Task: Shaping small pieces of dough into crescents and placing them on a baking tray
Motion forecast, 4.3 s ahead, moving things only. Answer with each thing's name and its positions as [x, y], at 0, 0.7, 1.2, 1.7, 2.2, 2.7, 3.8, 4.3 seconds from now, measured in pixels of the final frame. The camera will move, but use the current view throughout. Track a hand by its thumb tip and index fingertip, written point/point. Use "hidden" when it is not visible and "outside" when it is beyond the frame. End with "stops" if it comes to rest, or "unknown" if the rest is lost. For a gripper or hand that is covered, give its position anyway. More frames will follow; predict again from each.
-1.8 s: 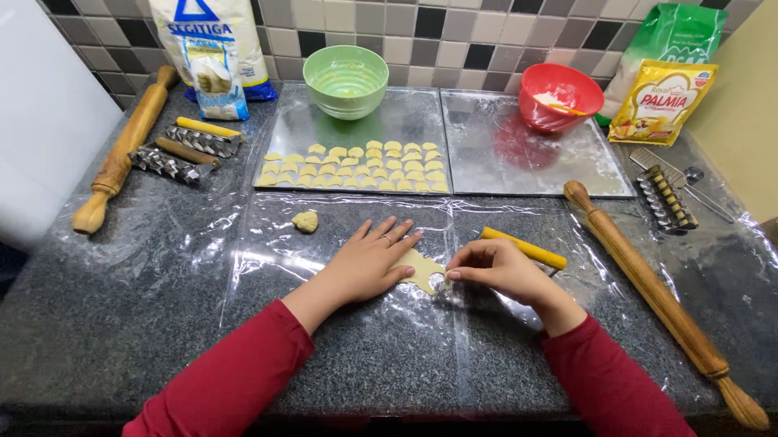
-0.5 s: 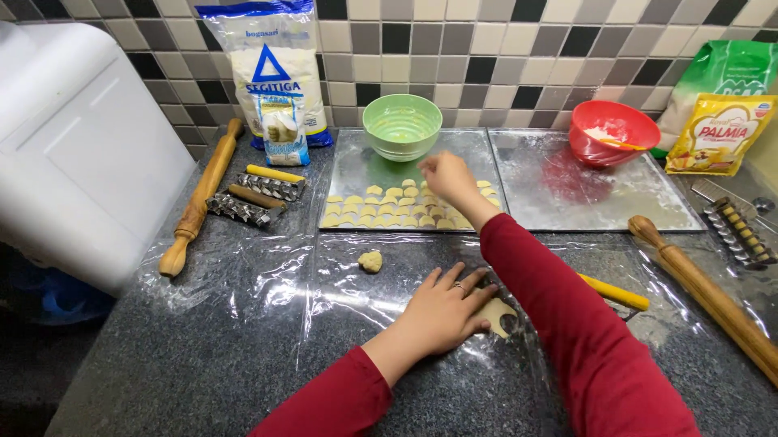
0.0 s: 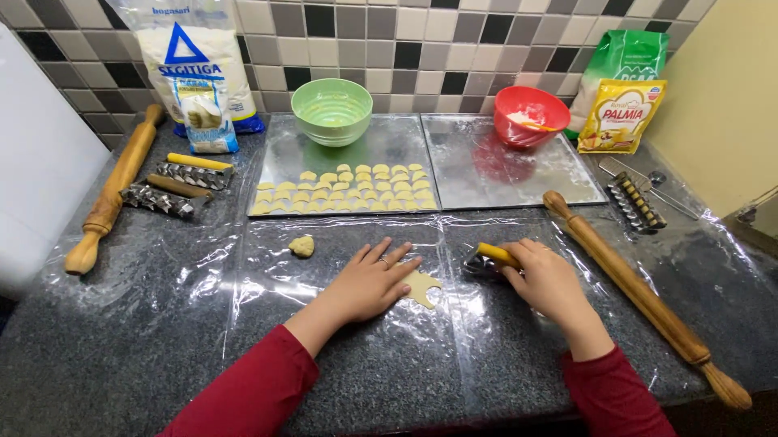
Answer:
yellow-handled metal dough cutter: [496, 259] [438, 285] [435, 285] [437, 284] [495, 241] [511, 261] stops
left hand: [408, 287]/[417, 262] [405, 282]/[415, 259] [406, 282]/[416, 259] [406, 282]/[416, 258] [409, 278]/[413, 267] [415, 278]/[407, 269] [428, 291]/[424, 280] [434, 294]/[425, 290]
right hand: [504, 273]/[501, 252] [450, 292]/[438, 270] [448, 292]/[436, 269] [448, 288]/[438, 267] [485, 253]/[485, 227] [433, 282]/[436, 277] [430, 284]/[425, 262] [438, 271]/[433, 254]

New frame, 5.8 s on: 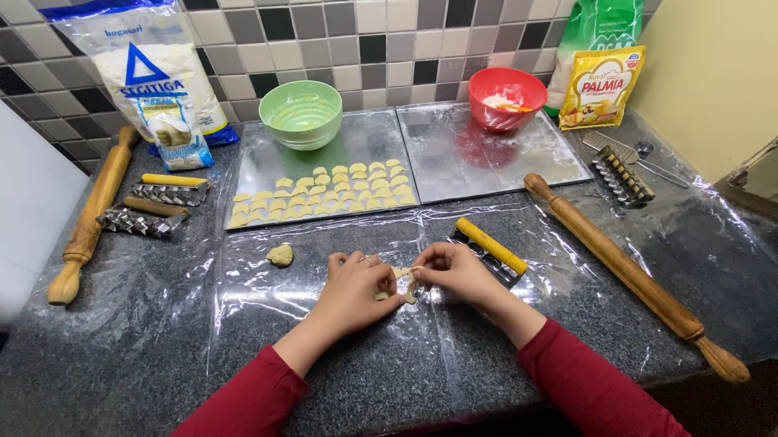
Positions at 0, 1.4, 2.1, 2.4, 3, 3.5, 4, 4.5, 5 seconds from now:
yellow-handled metal dough cutter: [489, 251] [489, 251] [489, 251] [489, 251] [489, 251] [489, 251] [489, 251] [463, 235] [455, 233]
flat dough sheet: [402, 284] [377, 281] [377, 281] [377, 281] [377, 281] [377, 281] [377, 281] [377, 281] [383, 279]
small dough crescent: [384, 295] [300, 170] stops
left hand: [398, 299]/[388, 295] [306, 167]/[302, 177] [303, 164]/[299, 173] [301, 165]/[303, 172] [300, 168]/[302, 175] [302, 169]/[301, 176] [297, 166]/[295, 175] [286, 161]/[284, 160] [376, 302]/[378, 277]
right hand: [413, 275]/[413, 268] [411, 282]/[406, 281] [408, 286]/[404, 286] [408, 286]/[403, 286] [406, 287]/[401, 287] [406, 288]/[401, 287] [406, 289]/[401, 288] [440, 234]/[440, 214] [453, 243]/[455, 222]

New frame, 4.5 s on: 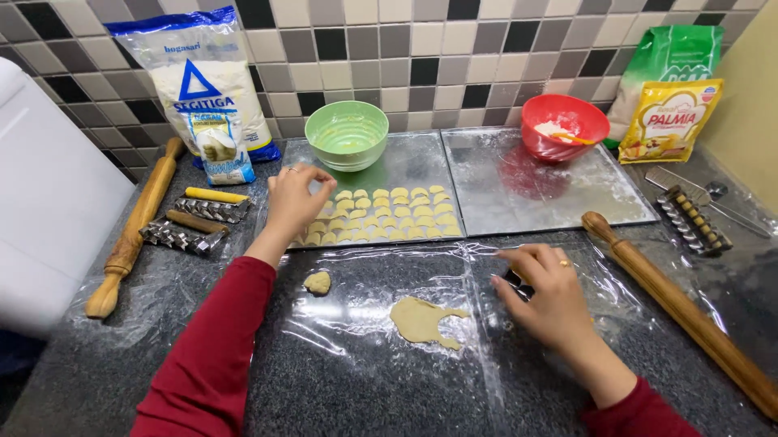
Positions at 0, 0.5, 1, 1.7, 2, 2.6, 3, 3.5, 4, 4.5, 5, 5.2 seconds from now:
yellow-handled metal dough cutter: [520, 279] [512, 278] [447, 324] [444, 320] [494, 265] [534, 276] stops
small dough crescent: hidden hidden hidden hidden [452, 303] hidden hidden hidden [442, 292] [433, 290] [438, 298] [433, 302]
left hand: [332, 185]/[329, 183] [422, 349]/[424, 319] [426, 364]/[421, 306] [427, 359]/[420, 305] [421, 306]/[428, 284] [424, 306]/[428, 294] [425, 306]/[428, 294] [424, 307]/[427, 295] [440, 314]/[438, 285] [422, 290]/[430, 284] [443, 303]/[446, 299] [429, 303]/[431, 294]
right hand: [497, 278]/[498, 256] [512, 290]/[513, 266] [460, 327]/[451, 307] [459, 324]/[445, 303] [502, 274]/[503, 253] [456, 310]/[441, 297] [452, 310]/[452, 303] [456, 301]/[450, 290] [459, 287]/[448, 271] [451, 300]/[441, 273] [439, 301]/[439, 295] [440, 300]/[438, 295]

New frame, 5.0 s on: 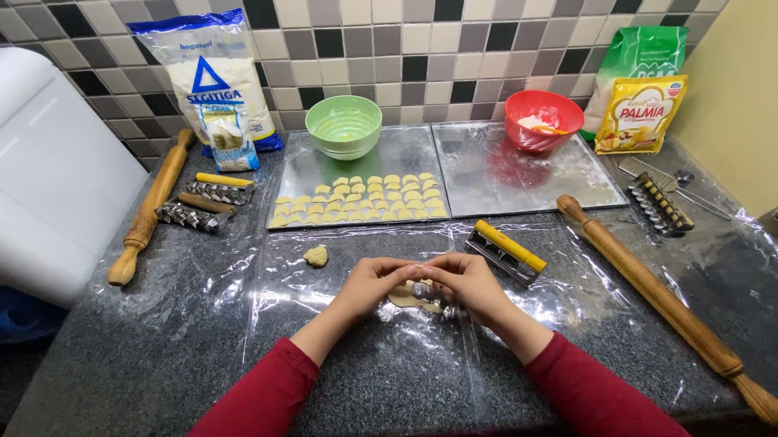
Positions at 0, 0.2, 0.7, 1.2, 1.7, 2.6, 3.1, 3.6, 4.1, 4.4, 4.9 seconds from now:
yellow-handled metal dough cutter: [507, 251] [507, 251] [507, 251] [507, 251] [507, 251] [470, 238] [419, 279] [417, 281] [417, 280] [415, 282] [456, 245]
small dough crescent: [421, 267] [417, 272] [315, 180] [330, 179] stops
left hand: [424, 270]/[428, 268] [412, 271]/[415, 265] [312, 176]/[308, 177] [328, 174]/[323, 178] [325, 175]/[323, 172] [382, 279]/[384, 264] [392, 291]/[395, 268] [393, 291]/[395, 267] [393, 291]/[394, 268] [394, 292]/[395, 270] [393, 275]/[400, 260]
right hand: [423, 271]/[423, 267] [424, 271]/[423, 268] [428, 281]/[421, 284] [431, 283]/[423, 287] [429, 285]/[419, 289] [472, 253]/[470, 231] [432, 286]/[419, 263] [432, 287]/[419, 266] [433, 285]/[419, 264] [433, 287]/[419, 267] [465, 254]/[460, 229]

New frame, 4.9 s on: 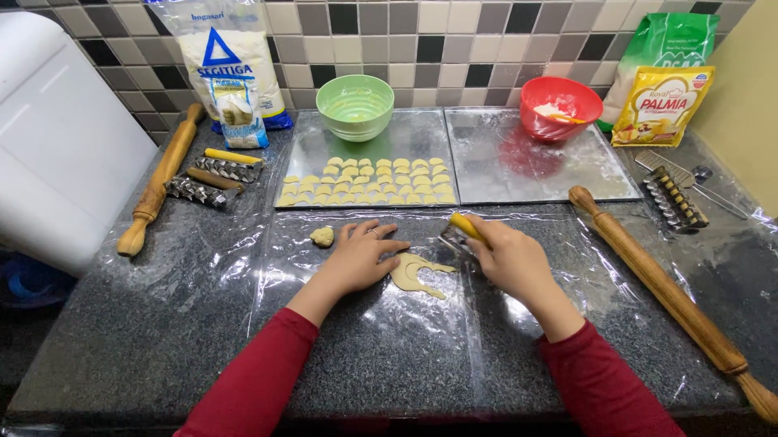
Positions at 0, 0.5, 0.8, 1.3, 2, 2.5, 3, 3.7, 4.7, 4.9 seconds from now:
yellow-handled metal dough cutter: [463, 234] [500, 241] stops
small dough crescent: hidden hidden hidden hidden hidden hidden [398, 267] [386, 224] [317, 168] [317, 169]
left hand: [397, 262]/[405, 247] [407, 265]/[404, 257] [404, 255]/[408, 249] [406, 269]/[411, 242] [415, 275]/[407, 271] [409, 273]/[406, 270] [408, 283]/[401, 270] [391, 226]/[388, 223] [317, 165]/[314, 169] [320, 166]/[314, 168]
right hand: [472, 244]/[468, 218] [419, 269]/[417, 255] [417, 260]/[420, 257] [413, 272]/[412, 249] [423, 259]/[416, 244] [417, 276]/[408, 259] [427, 266]/[420, 250] [419, 262]/[412, 245] [417, 275]/[409, 266] [424, 265]/[419, 255]

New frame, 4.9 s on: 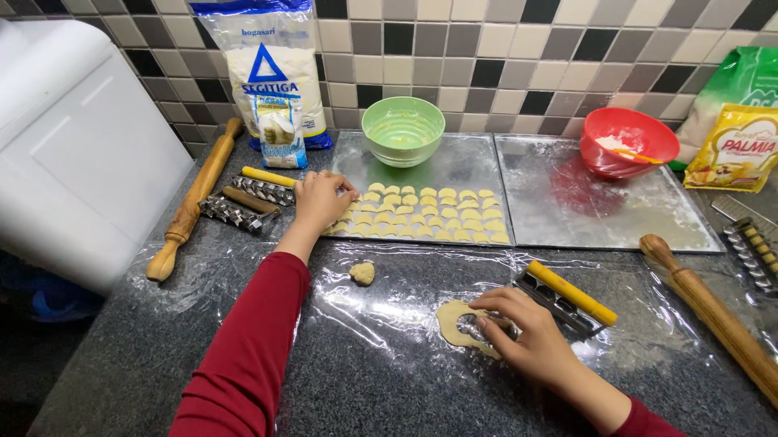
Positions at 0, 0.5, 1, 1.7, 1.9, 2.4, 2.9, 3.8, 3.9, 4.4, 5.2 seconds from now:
yellow-handled metal dough cutter: [566, 299] [546, 285] [472, 322] [468, 318] [464, 317] [495, 307] [568, 286] stops
left hand: [358, 193]/[351, 194] [374, 212]/[368, 195] [452, 343]/[454, 306] [450, 345]/[450, 303] [453, 345]/[447, 307] [453, 344]/[449, 301] [441, 317]/[445, 302] [453, 309]/[451, 308] [453, 310]/[449, 310] [459, 309]/[458, 305] [462, 304]/[459, 302]
right hand: [479, 323]/[472, 310] [553, 296]/[558, 279] [486, 331]/[478, 306] [480, 326]/[475, 302] [479, 326]/[470, 301] [498, 309]/[498, 286] [470, 310]/[471, 293] [483, 311]/[480, 307] [478, 325]/[476, 325] [459, 325]/[462, 321] [460, 330]/[464, 327]

